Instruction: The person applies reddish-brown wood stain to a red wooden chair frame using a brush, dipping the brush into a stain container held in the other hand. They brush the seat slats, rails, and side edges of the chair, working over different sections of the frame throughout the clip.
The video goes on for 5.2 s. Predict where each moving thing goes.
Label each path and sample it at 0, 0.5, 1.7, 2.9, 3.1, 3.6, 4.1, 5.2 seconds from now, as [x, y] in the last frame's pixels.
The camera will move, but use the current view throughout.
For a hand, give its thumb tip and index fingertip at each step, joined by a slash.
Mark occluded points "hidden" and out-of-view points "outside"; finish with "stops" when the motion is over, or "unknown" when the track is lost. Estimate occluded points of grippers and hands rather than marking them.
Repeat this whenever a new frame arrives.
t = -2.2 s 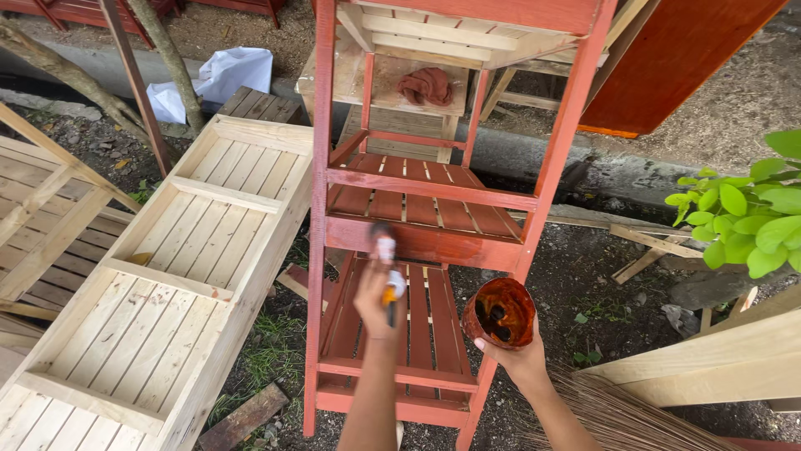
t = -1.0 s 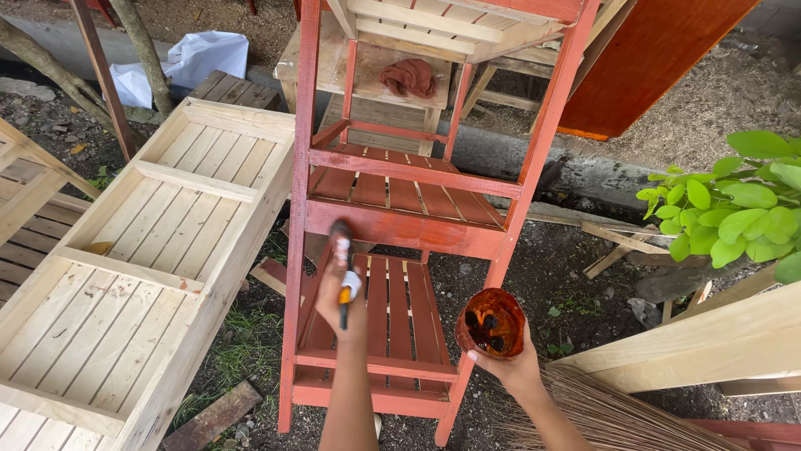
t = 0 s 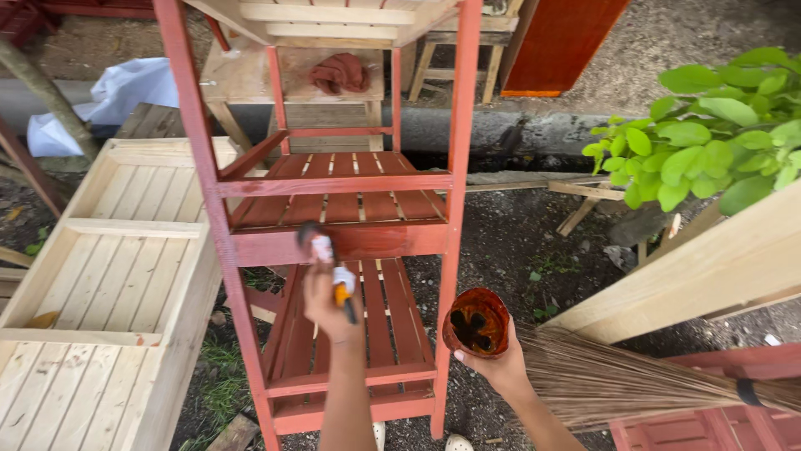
paintbrush with orange and black handle: [330, 269] [436, 272] [423, 282] [423, 286] [352, 294] [234, 298] [378, 284] [454, 266]
cup of reddish-brown stain: [477, 323] [512, 330] [503, 322] [481, 313] [464, 311] [446, 318] [481, 323] [526, 338]
left hand: [338, 271]/[327, 255] [443, 274]/[440, 265] [435, 281]/[424, 273] [423, 293]/[424, 276] [356, 291]/[350, 278] [248, 293]/[227, 289] [392, 285]/[382, 275] [463, 270]/[461, 253]
right hand: [459, 352]/[481, 307] [489, 357]/[519, 315] [479, 349]/[509, 306] [461, 340]/[487, 298] [446, 340]/[469, 297] [428, 349]/[446, 306] [463, 352]/[486, 310] [503, 364]/[533, 324]

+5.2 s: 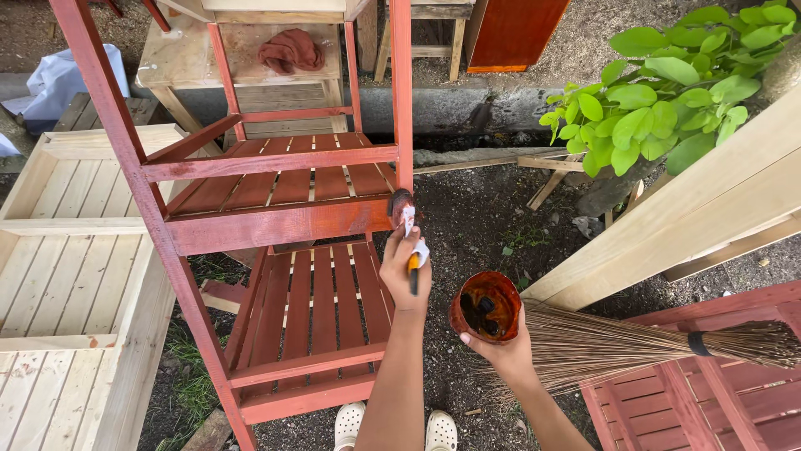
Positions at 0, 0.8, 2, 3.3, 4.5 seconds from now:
paintbrush with orange and black handle: [409, 242] [206, 286] [306, 395] [307, 407] [319, 366]
cup of reddish-brown stain: [486, 308] [430, 324] [309, 367] [323, 362] [317, 303]
left hand: [420, 245]/[416, 227] [220, 275]/[203, 271] [297, 400]/[309, 386] [307, 422]/[312, 392] [326, 385]/[321, 341]
right hand: [464, 336]/[492, 294] [406, 355]/[439, 308] [297, 416]/[312, 340] [325, 416]/[326, 330] [335, 345]/[325, 275]

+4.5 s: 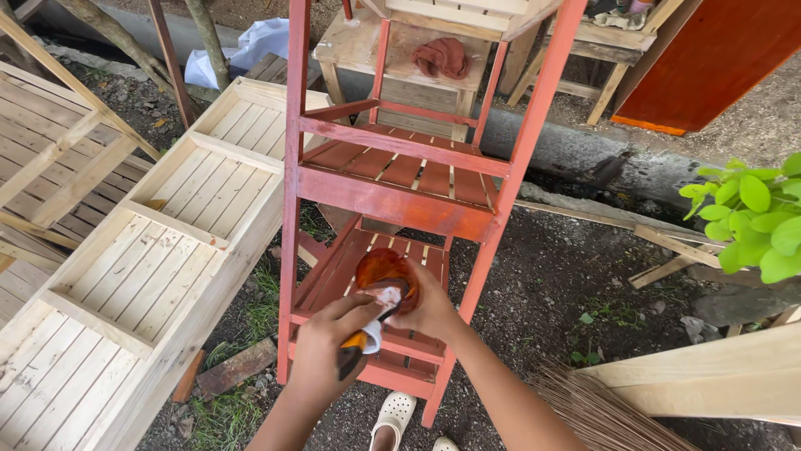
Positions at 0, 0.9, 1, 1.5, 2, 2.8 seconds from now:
paintbrush with orange and black handle: [370, 328] [332, 186] [337, 179] [347, 164] [328, 142] [329, 141]
cup of reddish-brown stain: [386, 279] [401, 257] [401, 258] [407, 258] [408, 249] [414, 253]
left hand: [369, 347]/[380, 307] [339, 193]/[339, 185] [343, 179]/[340, 175] [342, 160]/[338, 159] [323, 154]/[322, 143] [321, 150]/[324, 140]
right hand: [387, 322]/[401, 258] [394, 291]/[407, 239] [393, 291]/[405, 242] [398, 293]/[410, 241] [397, 284]/[411, 229] [403, 287]/[421, 231]

